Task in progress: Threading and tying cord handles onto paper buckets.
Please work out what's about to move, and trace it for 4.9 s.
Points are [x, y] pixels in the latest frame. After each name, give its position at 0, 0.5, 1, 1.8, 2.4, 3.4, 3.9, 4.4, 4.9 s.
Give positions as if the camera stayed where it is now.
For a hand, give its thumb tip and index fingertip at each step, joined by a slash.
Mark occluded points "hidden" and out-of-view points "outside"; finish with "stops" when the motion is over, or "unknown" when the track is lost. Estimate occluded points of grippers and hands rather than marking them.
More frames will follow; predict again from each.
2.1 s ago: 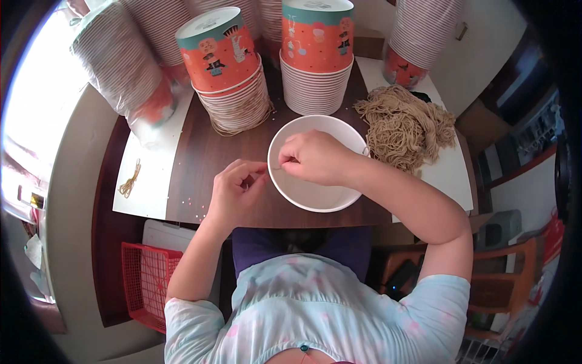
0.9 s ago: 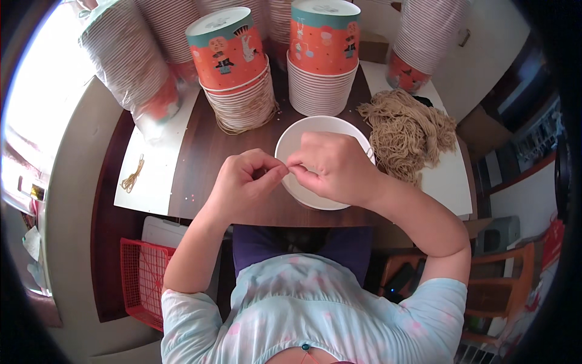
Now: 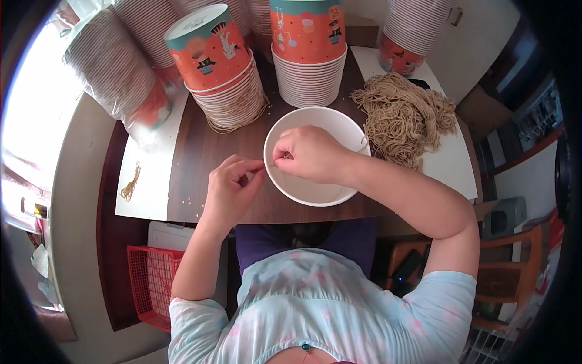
orange Halloween paper bucket: [316, 157] [316, 157] [296, 151] [284, 170] [279, 171] [227, 173] [236, 168] [242, 166] [243, 163]
tan twine cord: [274, 164] [270, 168] [279, 183] [276, 186] [265, 215] [237, 186] [244, 180] [243, 185] [249, 198]
left hand: [260, 172]/[262, 163] [267, 173]/[265, 171] [234, 182]/[241, 184] [255, 209]/[258, 209] [260, 223]/[256, 220] [248, 223]/[244, 221] [256, 224]/[249, 215] [247, 223]/[244, 219] [247, 215]/[247, 211]
right hand: [283, 164]/[283, 163] [280, 167]/[276, 164] [302, 204]/[302, 181] [278, 211]/[278, 202] [284, 236]/[282, 227] [264, 209]/[251, 213] [264, 207]/[256, 207] [271, 206]/[261, 207] [268, 213]/[259, 207]

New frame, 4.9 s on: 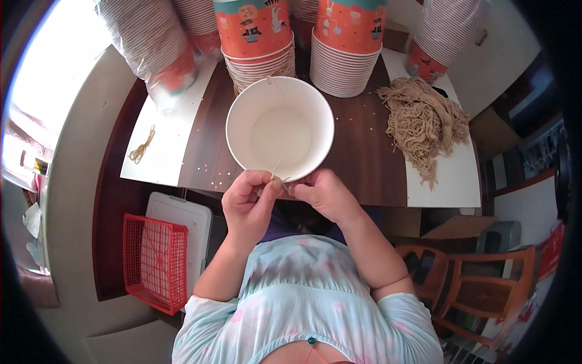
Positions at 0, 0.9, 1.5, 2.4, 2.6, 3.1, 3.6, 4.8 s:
orange Halloween paper bucket: [280, 130] [277, 137] [282, 146] [208, 54] outside [250, 17] [255, 19] [255, 19]
orange Halloween paper bucket: [350, 19] [350, 19] [350, 19] [350, 19] [350, 19] [350, 19] [349, 16] [306, 128]
tan twine cord: [276, 168] [291, 163] [295, 138] [264, 112] hidden hidden hidden hidden
left hand: [274, 184]/[275, 179] [292, 153]/[295, 155] [287, 115]/[282, 122] [159, 119]/[184, 90] [163, 74]/[102, 34] [261, 40]/[215, 18] [321, 73]/[285, 34] [304, 175]/[307, 165]
right hand: [292, 186]/[282, 180] [310, 178]/[316, 159] [298, 166]/[305, 165] [303, 106]/[293, 40] outside [265, 36]/[285, 7] [352, 21]/[361, 0] [414, 124]/[416, 118]

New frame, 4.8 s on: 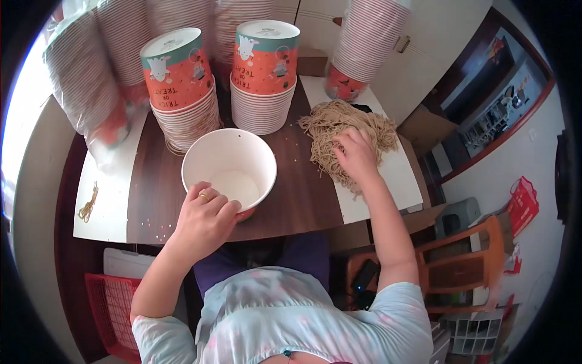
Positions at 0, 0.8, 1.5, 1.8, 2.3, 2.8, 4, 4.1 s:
tan twine cord: hidden [307, 109] [265, 176] [269, 183] [273, 190] [279, 194] [316, 201] [319, 195]
left hand: [236, 217]/[236, 208] [298, 139]/[289, 99] [134, 140]/[150, 153] [273, 200]/[272, 218] [247, 204]/[268, 222] [262, 222]/[272, 232] [231, 130]/[236, 115] [230, 132]/[234, 121]
right hand: [337, 145]/[338, 140] [327, 82]/[321, 90] [339, 166]/[342, 156] [276, 228]/[252, 145] [274, 215]/[270, 206] [279, 228]/[276, 221] [365, 124]/[357, 125] [348, 120]/[342, 121]

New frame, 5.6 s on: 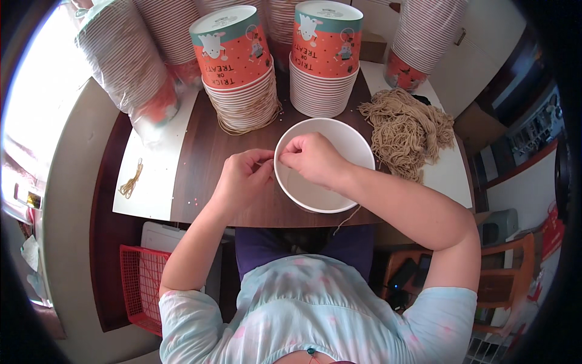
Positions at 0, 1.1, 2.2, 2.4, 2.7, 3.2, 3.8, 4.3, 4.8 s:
orange Halloween paper bucket: [324, 166] [281, 142] [280, 149] [280, 149] [283, 148] [252, 153] [253, 154] [256, 154] [249, 155]
tan twine cord: [282, 160] [293, 177] [280, 189] [270, 202] [275, 197] [268, 200] [273, 200] [269, 197] [267, 200]
left hand: [271, 161]/[276, 159] [269, 188]/[278, 175] [274, 203]/[262, 174] [272, 204]/[258, 174] [272, 202]/[255, 181] [262, 203]/[251, 192] [267, 208]/[267, 201] [255, 204]/[255, 199] [257, 202]/[257, 197]
right hand: [281, 156]/[286, 163] [306, 186]/[312, 183] [284, 199]/[280, 183] [286, 203]/[287, 197] [295, 202]/[293, 197] [279, 196]/[271, 197] [279, 194]/[275, 198] [283, 190]/[280, 191] [283, 203]/[283, 202]

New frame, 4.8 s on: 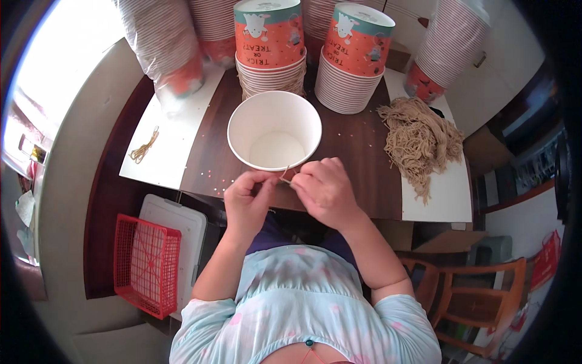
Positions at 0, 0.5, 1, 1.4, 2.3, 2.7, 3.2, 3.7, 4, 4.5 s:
orange Halloween paper bucket: [275, 132] [270, 132] [279, 139] [319, 143] [315, 143] [315, 143] [312, 151] [317, 160] [308, 164] [327, 164]
tan twine cord: [285, 178] [285, 192] [288, 205] [284, 172] [308, 179] [301, 187] [353, 169] [356, 180] [346, 188] [369, 184]
left hand: [274, 179]/[274, 175] [282, 212]/[288, 213] [261, 231]/[270, 230] [214, 177]/[219, 193] [298, 178]/[300, 192] [295, 187]/[297, 197] [274, 129]/[275, 123] [273, 134]/[275, 135] [274, 135]/[274, 135] [293, 160]/[283, 140]
right hand: [300, 183]/[301, 181] [291, 202]/[281, 189] [309, 178]/[309, 174] [362, 171]/[358, 153] [319, 168]/[319, 126] [309, 189]/[307, 181] [328, 121]/[330, 119] [330, 126]/[333, 127] [331, 131]/[334, 133] [330, 127]/[333, 126]

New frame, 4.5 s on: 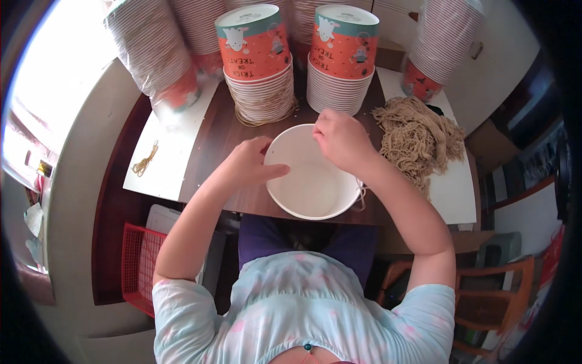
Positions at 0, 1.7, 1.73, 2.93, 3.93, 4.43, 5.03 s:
orange Halloween paper bucket: [314, 172] [321, 170] [319, 169] [297, 185] [275, 150] [275, 153] [272, 154]
tan twine cord: [359, 189] [291, 194] [292, 191] [296, 199] [272, 163] stops
left hand: [281, 170]/[271, 150] [256, 186]/[260, 191] [258, 186]/[263, 191] [267, 212]/[265, 211] [273, 202]/[272, 202] [272, 197]/[267, 198] [273, 197]/[268, 195]
right hand: [316, 134]/[320, 133] [310, 221]/[315, 205] [311, 216]/[316, 203] [283, 239]/[281, 234] [292, 196]/[277, 196] [306, 195]/[307, 180] [302, 196]/[298, 180]

